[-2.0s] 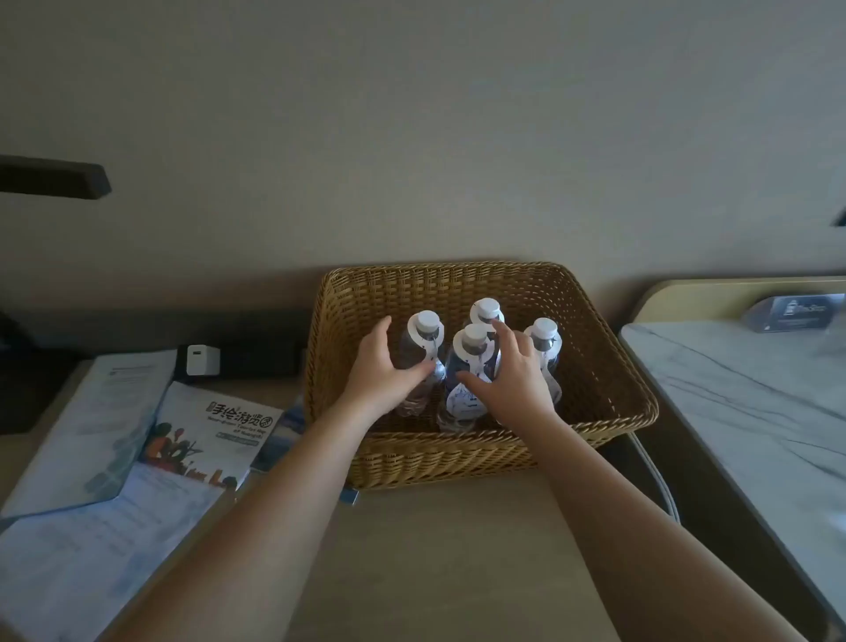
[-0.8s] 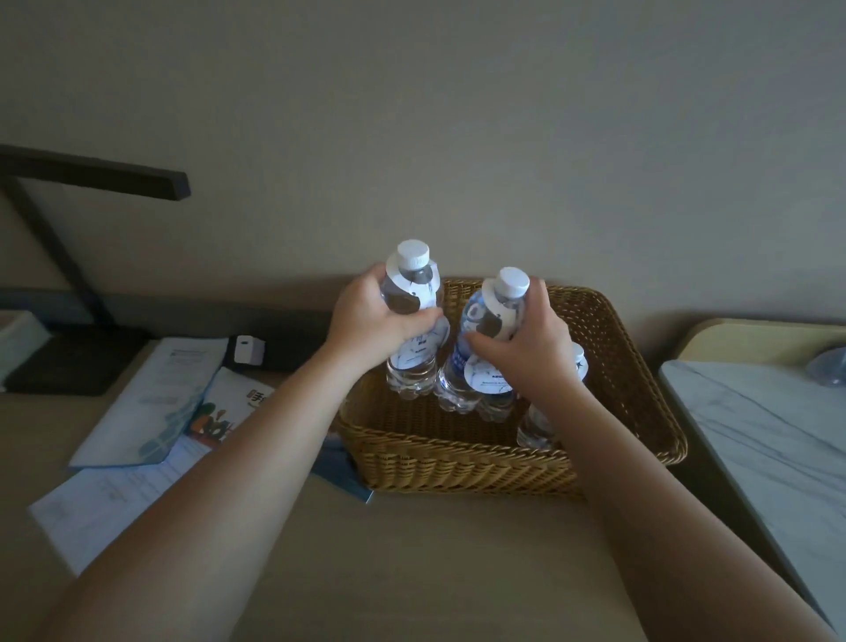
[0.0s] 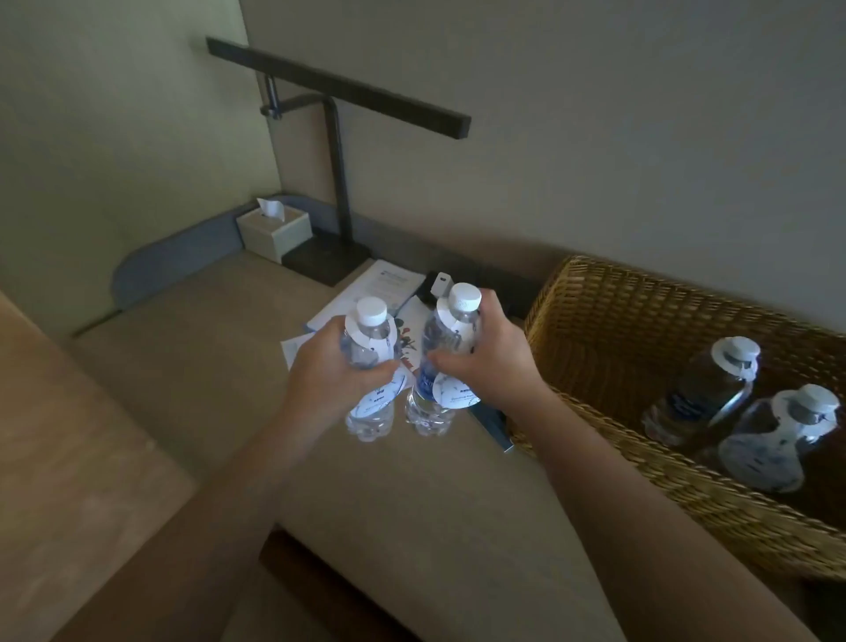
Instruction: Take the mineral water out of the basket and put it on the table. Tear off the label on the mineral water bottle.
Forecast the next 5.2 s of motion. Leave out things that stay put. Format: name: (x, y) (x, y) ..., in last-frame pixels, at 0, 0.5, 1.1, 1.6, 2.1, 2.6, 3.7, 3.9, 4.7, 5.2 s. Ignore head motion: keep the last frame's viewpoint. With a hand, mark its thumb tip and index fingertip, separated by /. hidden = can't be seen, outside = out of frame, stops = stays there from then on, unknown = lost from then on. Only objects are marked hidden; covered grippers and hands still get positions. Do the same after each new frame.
clear water bottle with blue label: (370, 368) (370, 403) stops
clear water bottle with blue label: (444, 359) (420, 396) (424, 404) stops
clear water bottle with blue label: (701, 392) (701, 392) (701, 392) (701, 392) (701, 392) (721, 385) (600, 344) (543, 411) (508, 488) (528, 503)
clear water bottle with blue label: (773, 437) (773, 437) (773, 437) (773, 437) (773, 437) (770, 437) (733, 335) (665, 392) (588, 503) (595, 519)
white and blue paper neck tag: (377, 380) (374, 412) (378, 420) stops
white and blue paper neck tag: (456, 376) (423, 410) stops
white and blue paper neck tag: (734, 371) (734, 371) (734, 371) (734, 371) (734, 371) (739, 395) (614, 324) (559, 388) (530, 483) (530, 471)
white and blue paper neck tag: (767, 451) (767, 451) (767, 451) (767, 451) (767, 451) (768, 438) (752, 357) (677, 416) (591, 526) (601, 546)
left hand: (397, 366)/(373, 332) (397, 405)/(370, 367) (410, 376)/(365, 318) (608, 354)/(583, 292) (755, 386)/(709, 316) (751, 396)/(727, 355) (626, 327)/(584, 259) (568, 403)/(539, 334) (534, 499)/(515, 438) (607, 483)/(593, 436)
right hand: (424, 356)/(455, 303) (394, 399)/(428, 350) (415, 389)/(461, 331) (646, 369)/(675, 336) (765, 408)/outside (737, 416)/(800, 410) (704, 302)/(746, 253) (637, 365)/(671, 318) (563, 500)/(596, 456) (573, 520)/(604, 473)

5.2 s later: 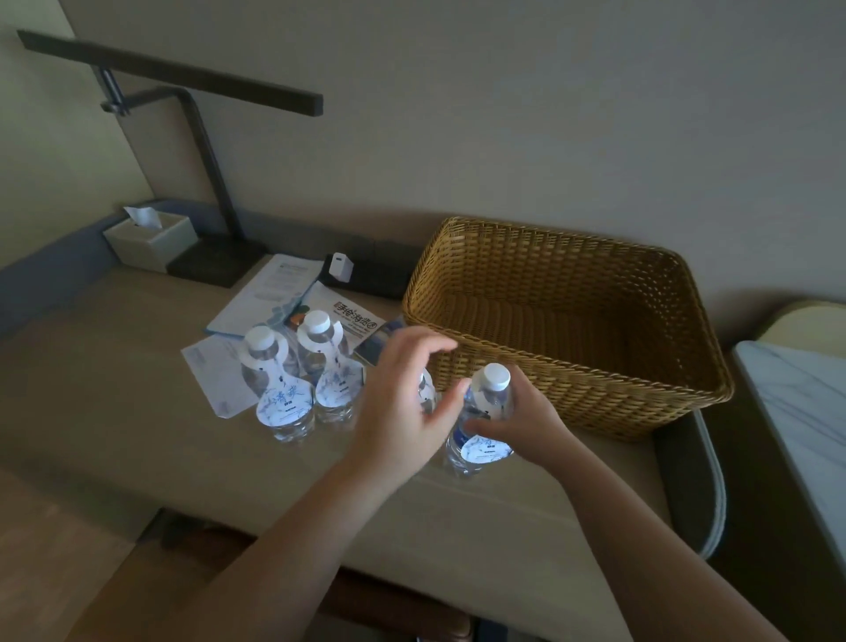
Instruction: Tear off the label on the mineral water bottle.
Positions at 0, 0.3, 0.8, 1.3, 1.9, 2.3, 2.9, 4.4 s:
clear water bottle with blue label: (422, 394) (422, 394) (422, 394) (422, 394) (422, 394) (422, 394) (422, 394) (373, 435)
clear water bottle with blue label: (478, 418) (498, 441) (507, 451) (499, 447) (506, 445) stops
white and blue paper neck tag: (428, 390) (428, 390) (428, 390) (428, 390) (428, 390) (428, 390) (428, 390) (403, 453)
white and blue paper neck tag: (485, 437) (506, 466) (511, 482) (543, 465) (610, 457) (619, 517) (637, 491) (633, 505)
left hand: (463, 373)/(449, 341) (534, 398)/(506, 370) (537, 400)/(528, 400) (507, 439)/(511, 398) (530, 450)/(510, 401) (528, 449)/(510, 400) (529, 449)/(514, 400) (395, 441)/(378, 395)
right hand: (463, 424)/(484, 383) (482, 446)/(501, 384) (522, 472)/(531, 473) (546, 437)/(547, 437) (626, 439)/(623, 436) (629, 504)/(649, 495) (585, 523)/(617, 494) (409, 434)/(410, 429)

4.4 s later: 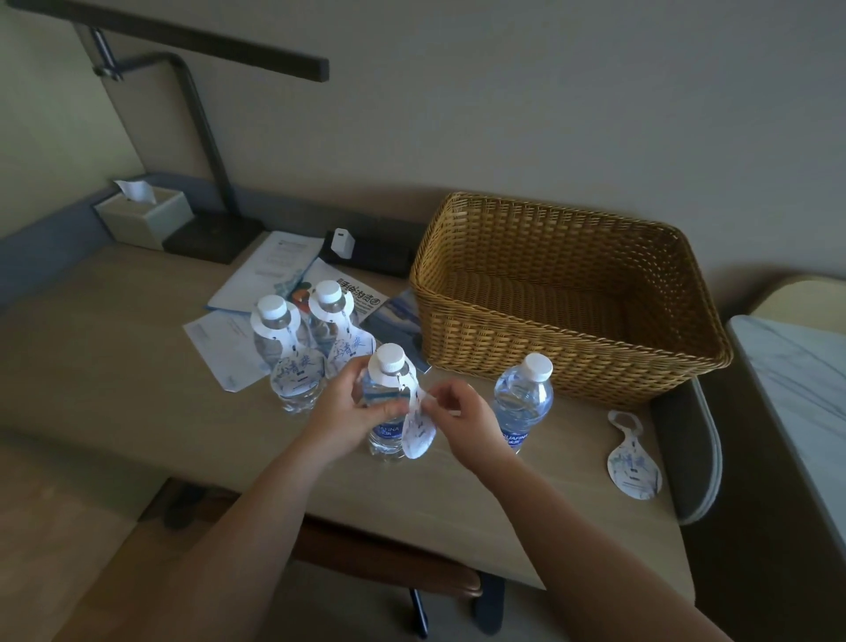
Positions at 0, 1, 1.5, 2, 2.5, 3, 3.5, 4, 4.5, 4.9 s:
clear water bottle with blue label: (286, 353) (286, 353) (286, 353) (286, 353) (286, 353) (286, 353) (287, 353) (282, 386) (280, 402) (293, 404)
clear water bottle with blue label: (389, 401) (459, 402) (467, 390) stops
white and blue paper neck tag: (295, 363) (295, 363) (295, 363) (295, 363) (295, 363) (295, 363) (298, 362) (303, 391) (324, 404) (309, 367)
white and blue paper neck tag: (416, 420) (472, 356) (638, 411) (631, 463) stops
left hand: (411, 406)/(392, 364) (480, 401)/(461, 352) (493, 400)/(466, 358) (487, 401)/(465, 356) (490, 398)/(468, 354) (354, 349)/(346, 335) (290, 343)/(264, 302) (292, 378)/(268, 346) (292, 399)/(264, 360) (308, 398)/(282, 361)
right hand: (423, 400)/(424, 396) (489, 327)/(489, 328) (662, 408)/(660, 406) (659, 457)/(659, 457) (641, 448)/(644, 431) (466, 386)/(458, 378) (359, 386)/(349, 388) (313, 400)/(323, 365) (318, 386)/(314, 387) (309, 352)/(303, 350)

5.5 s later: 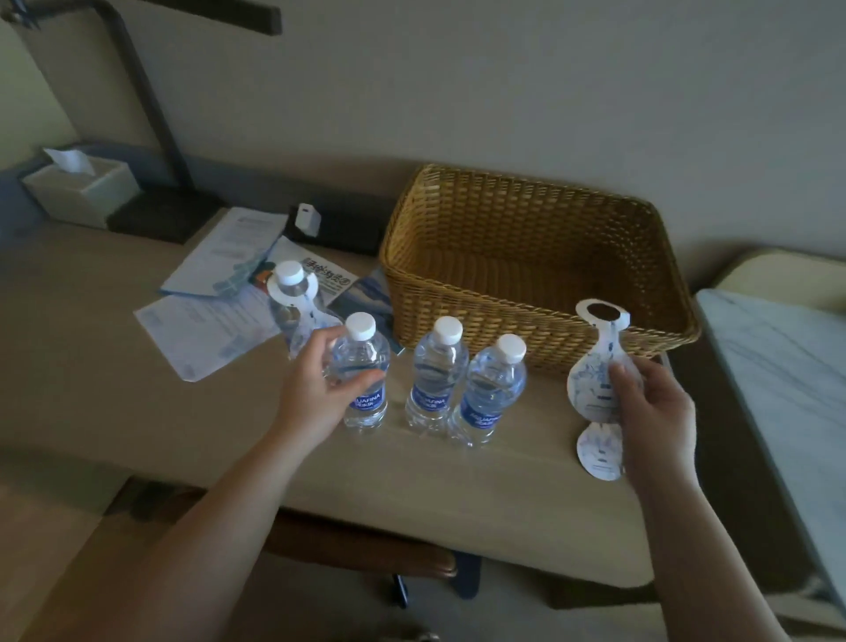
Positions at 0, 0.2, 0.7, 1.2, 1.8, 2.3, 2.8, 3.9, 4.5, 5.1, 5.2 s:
clear water bottle with blue label: (361, 372) (364, 370) (362, 371) (333, 378) (223, 380) (216, 378) stops
clear water bottle with blue label: (297, 310) (297, 310) (297, 310) (297, 310) (297, 310) (299, 326) (327, 379) (351, 374) (369, 364) stops
white and blue paper neck tag: (601, 373) (600, 431) (606, 441) (591, 433) (591, 433) (591, 433) (591, 433) (591, 433) (591, 433) hidden hidden
white and blue paper neck tag: (311, 320) (311, 320) (311, 320) (311, 320) (311, 320) (308, 333) (334, 389) (406, 328) (611, 437) (602, 445) (603, 445)
left hand: (382, 375)/(351, 334) (384, 372)/(356, 332) (379, 372)/(353, 334) (353, 378)/(326, 347) (242, 373)/(204, 345) (228, 372)/(162, 331) (323, 379)/(298, 340) (368, 380)/(339, 347) (385, 365)/(352, 333) stops
right hand: (617, 360)/(614, 352) (609, 413)/(607, 410) (614, 432)/(627, 433) (573, 416)/(575, 410) (291, 341)/(337, 292) (277, 328)/(314, 296) (312, 388)/(342, 339) (427, 326)/(424, 326) (629, 428)/(627, 427) (633, 438)/(632, 443) (631, 433)/(632, 433)

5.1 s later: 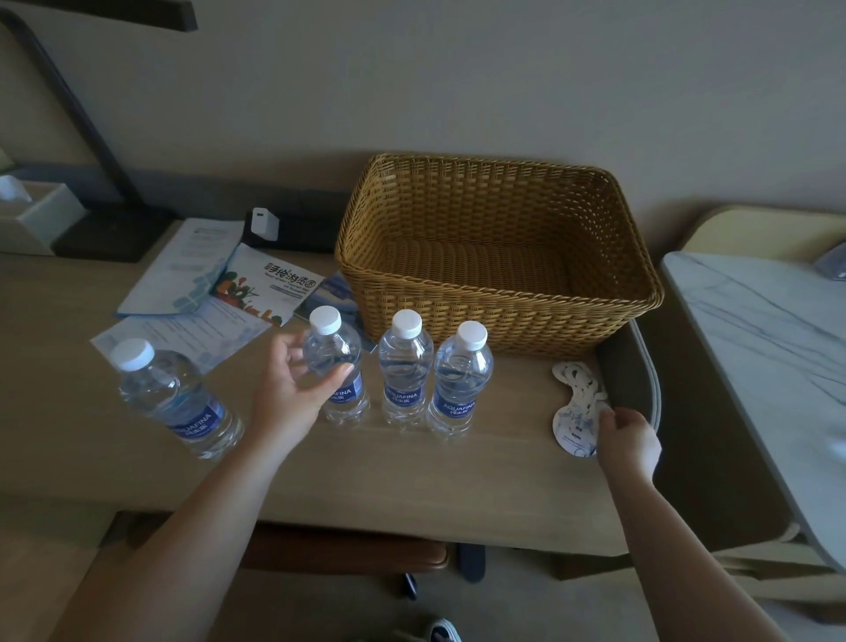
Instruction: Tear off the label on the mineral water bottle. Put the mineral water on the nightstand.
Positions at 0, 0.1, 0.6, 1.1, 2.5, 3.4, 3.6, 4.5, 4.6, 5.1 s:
clear water bottle with blue label: (176, 400) (176, 400) (176, 400) (176, 400) (372, 438) outside hidden hidden hidden hidden
clear water bottle with blue label: (334, 367) (334, 366) (333, 364) (333, 364) (470, 488) hidden hidden hidden hidden hidden
left hand: (349, 367)/(311, 339) (350, 366)/(310, 338) (322, 376)/(274, 326) (202, 375)/(84, 347) (409, 455)/(390, 400) unknown
right hand: (610, 409)/(610, 414) (607, 405)/(609, 404) (439, 406)/(430, 410) (283, 355)/(326, 283) (420, 479)/(488, 439) unknown

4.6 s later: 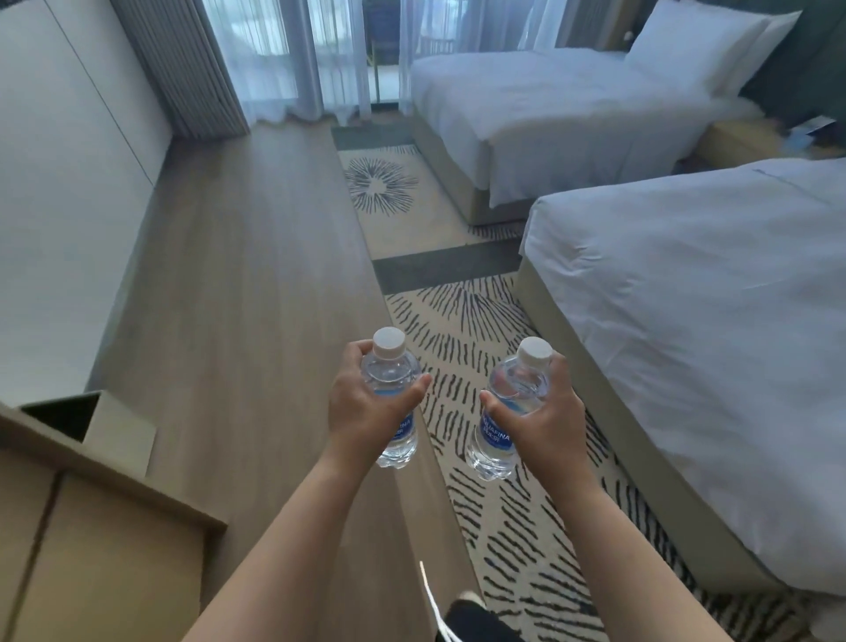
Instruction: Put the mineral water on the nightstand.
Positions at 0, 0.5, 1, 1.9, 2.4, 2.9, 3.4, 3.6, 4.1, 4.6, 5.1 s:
clear water bottle with blue label: (391, 397) (400, 222) (405, 142) (471, 79) (536, 60) (588, 52) (632, 59) (660, 61) (716, 59) (750, 61) (763, 76)
clear water bottle with blue label: (510, 408) (461, 240) (451, 163) (497, 100) (557, 84) (607, 74) (650, 74) (677, 75) (733, 73) (767, 77) (781, 89)
left hand: (429, 379)/(388, 348) (424, 212)/(403, 198) (422, 134)/(407, 128) (484, 71)/(478, 70) (548, 52)/(543, 52) (600, 46)/(598, 42) (644, 54)/(642, 50) (672, 54)/(669, 54) (729, 53)/(724, 53) (764, 54)/(756, 57) (774, 74)/(768, 72)
right hand: (477, 398)/(520, 361) (439, 222)/(464, 200) (432, 141)/(454, 127) (487, 83)/(505, 72) (551, 67)/(570, 60) (603, 59)/(623, 53) (648, 60)/(667, 56) (675, 62)/(694, 57) (730, 61)/(751, 53) (764, 66)/(781, 62) (778, 76)/(792, 78)

